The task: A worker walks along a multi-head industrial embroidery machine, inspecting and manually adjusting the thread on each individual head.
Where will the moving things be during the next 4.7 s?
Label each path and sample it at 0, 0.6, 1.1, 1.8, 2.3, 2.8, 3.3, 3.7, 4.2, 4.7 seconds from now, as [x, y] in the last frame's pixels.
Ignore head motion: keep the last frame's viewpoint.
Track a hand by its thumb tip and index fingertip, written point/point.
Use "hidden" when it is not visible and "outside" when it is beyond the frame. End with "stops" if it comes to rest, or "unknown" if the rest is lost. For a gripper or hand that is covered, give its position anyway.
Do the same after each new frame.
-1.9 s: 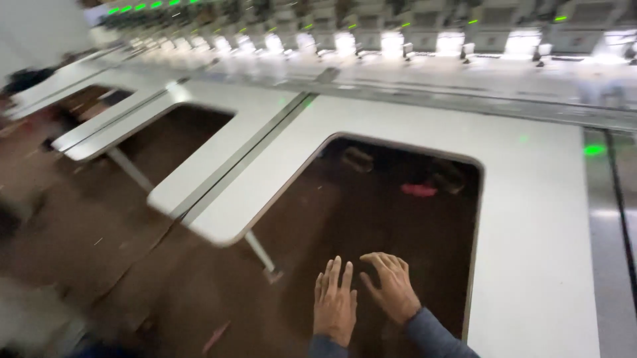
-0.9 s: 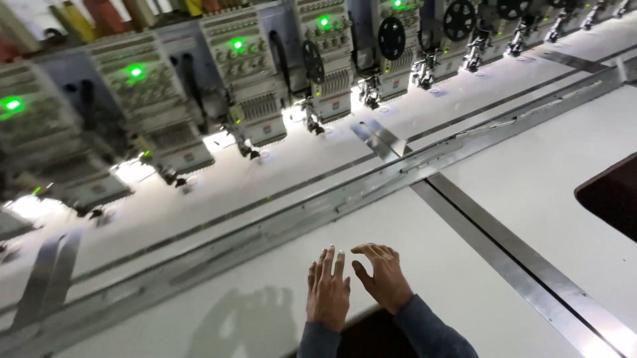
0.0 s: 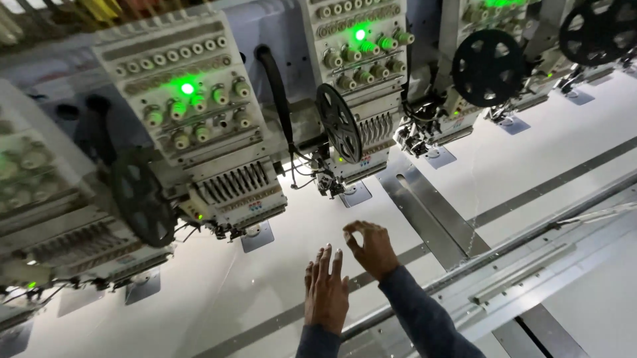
thin white thread: hidden [229, 269] hidden hidden [226, 274] [211, 287] [209, 292] [192, 302] stops
left hand: [345, 280]/[339, 252] [340, 284]/[335, 256] [345, 293]/[337, 261] [300, 303]/[292, 280] [243, 320]/[221, 292] [219, 344]/[211, 317] [220, 350]/[213, 319] outside/[189, 342] outside outside
right hand: [347, 234]/[344, 231] [329, 191]/[337, 190] [313, 175]/[327, 184] [296, 231]/[299, 229] [229, 255]/[231, 250] [196, 232]/[219, 237] [201, 227]/[214, 225] [188, 262]/[205, 255] [93, 309]/[104, 303] [74, 293]/[96, 285]

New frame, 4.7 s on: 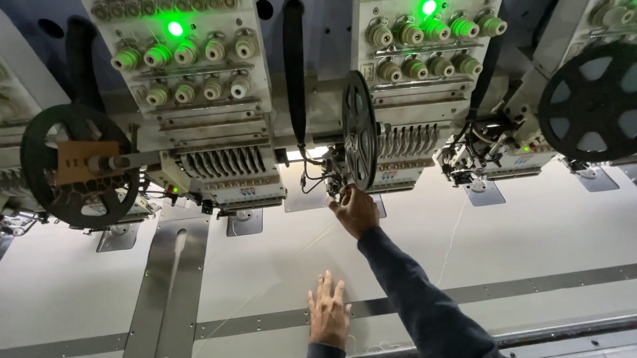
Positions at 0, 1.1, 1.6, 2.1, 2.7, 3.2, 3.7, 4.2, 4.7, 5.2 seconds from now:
left hand: [346, 308]/[341, 282] [349, 311]/[341, 280] [312, 305]/[300, 279] [251, 337]/[230, 298] [245, 351]/[223, 300] [247, 353]/[225, 299] [245, 350]/[227, 299] [246, 348]/[226, 300] [272, 336]/[258, 310] outside
right hand: [329, 200]/[342, 198] [318, 186]/[337, 201] [305, 213]/[311, 217] [196, 220]/[208, 212] [168, 202]/[195, 217] [168, 187]/[198, 195] [159, 184]/[186, 199] [167, 196]/[192, 209] [293, 305]/[295, 305] outside

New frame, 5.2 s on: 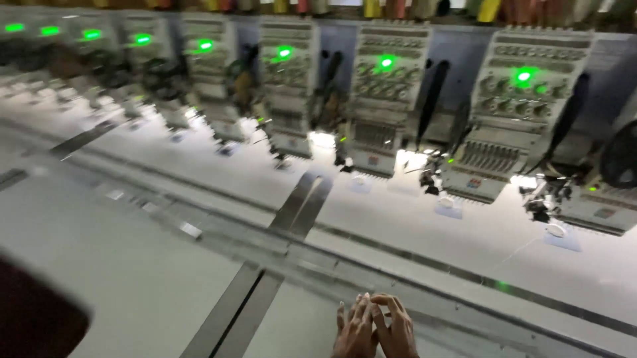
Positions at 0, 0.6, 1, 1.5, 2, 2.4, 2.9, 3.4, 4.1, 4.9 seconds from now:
left hand: [380, 331]/[373, 301] outside outside unknown
right hand: [375, 306]/[371, 303] outside outside unknown

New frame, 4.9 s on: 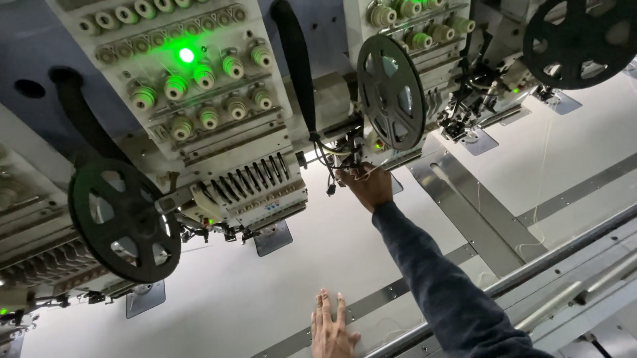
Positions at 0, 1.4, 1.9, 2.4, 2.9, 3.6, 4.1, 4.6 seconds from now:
left hand: [357, 339]/[338, 295] [274, 353]/[259, 329] outside/[241, 342] outside/[237, 339] outside outside outside outside
right hand: [337, 173]/[351, 178] [230, 255]/[239, 246] [192, 242]/[236, 199] [193, 231]/[218, 238] [175, 289]/[207, 274] [84, 331]/[95, 321] [24, 313]/[68, 319] [16, 324]/[60, 324]

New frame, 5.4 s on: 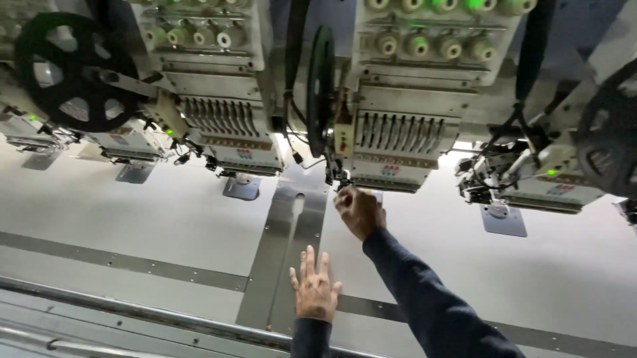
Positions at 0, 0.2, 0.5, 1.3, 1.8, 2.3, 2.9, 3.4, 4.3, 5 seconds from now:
left hand: [338, 285]/[325, 253] [345, 291]/[325, 253] [346, 292]/[327, 252] [347, 290]/[331, 255] outside/[398, 340] outside unknown
right hand: [336, 201]/[340, 199] [322, 181]/[335, 182] [314, 164]/[332, 187] [320, 193]/[340, 191] outside/[422, 342] outside unknown

